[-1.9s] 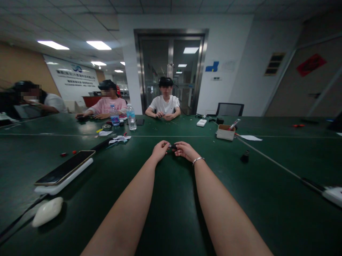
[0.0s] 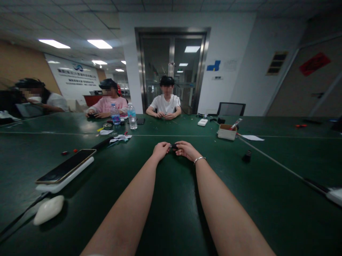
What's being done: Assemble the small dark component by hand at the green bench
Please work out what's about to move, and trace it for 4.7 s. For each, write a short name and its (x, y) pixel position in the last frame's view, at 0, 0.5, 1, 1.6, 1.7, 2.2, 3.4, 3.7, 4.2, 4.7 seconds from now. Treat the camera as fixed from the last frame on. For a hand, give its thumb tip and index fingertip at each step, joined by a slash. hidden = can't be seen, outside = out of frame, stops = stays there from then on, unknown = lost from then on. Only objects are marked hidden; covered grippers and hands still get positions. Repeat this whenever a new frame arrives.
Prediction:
right hand: (176, 146)/(176, 143) (176, 145)/(176, 143) (172, 151)/(173, 147) (219, 122)/(217, 120) (203, 132)/(202, 129) (174, 153)/(173, 150) (172, 150)/(175, 149) (175, 150)/(175, 147) (177, 150)/(175, 145) (177, 149)/(174, 144)

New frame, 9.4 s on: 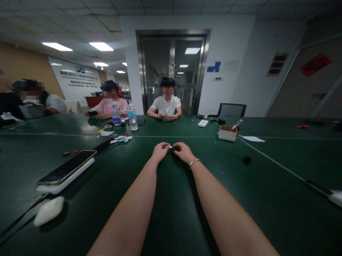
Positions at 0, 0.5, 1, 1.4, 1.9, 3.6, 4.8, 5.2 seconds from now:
small dark component: (175, 149) (175, 149) (175, 149) (174, 150) (174, 150) hidden (102, 155) (102, 156)
small dark component: (247, 159) (247, 159) (247, 159) (247, 159) (247, 159) (247, 159) (182, 147) (183, 147)
left hand: (169, 146)/(170, 146) (169, 144)/(169, 149) (169, 143)/(168, 151) (168, 143)/(167, 153) (169, 144)/(169, 147) (167, 142)/(165, 144) (105, 148)/(97, 150) (104, 152)/(96, 154)
right hand: (175, 151)/(173, 148) (173, 151)/(172, 148) (173, 152)/(172, 148) (172, 152)/(171, 148) (172, 152)/(171, 149) (200, 139)/(198, 138) (180, 150)/(179, 145) (181, 151)/(180, 146)

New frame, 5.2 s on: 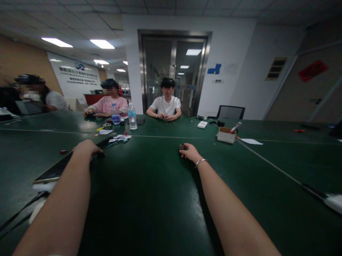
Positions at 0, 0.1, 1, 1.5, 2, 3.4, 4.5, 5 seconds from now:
small dark component: (182, 148) (182, 148) (174, 148) stops
left hand: (102, 151)/(94, 153) (102, 151)/(94, 153) (168, 145)/(165, 142) (171, 145)/(169, 147) (171, 149)/(171, 146) stops
right hand: (180, 151)/(179, 147) (180, 152)/(179, 148) (171, 152)/(171, 149) (170, 151)/(170, 149) (174, 146)/(175, 146) stops

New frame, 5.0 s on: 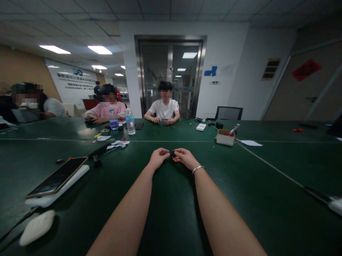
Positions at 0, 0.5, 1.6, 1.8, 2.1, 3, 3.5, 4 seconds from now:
left hand: (170, 155)/(169, 152) (171, 153)/(169, 153) (169, 150)/(168, 155) (169, 150)/(167, 156) (169, 151)/(168, 154) (168, 150)/(169, 151) stops

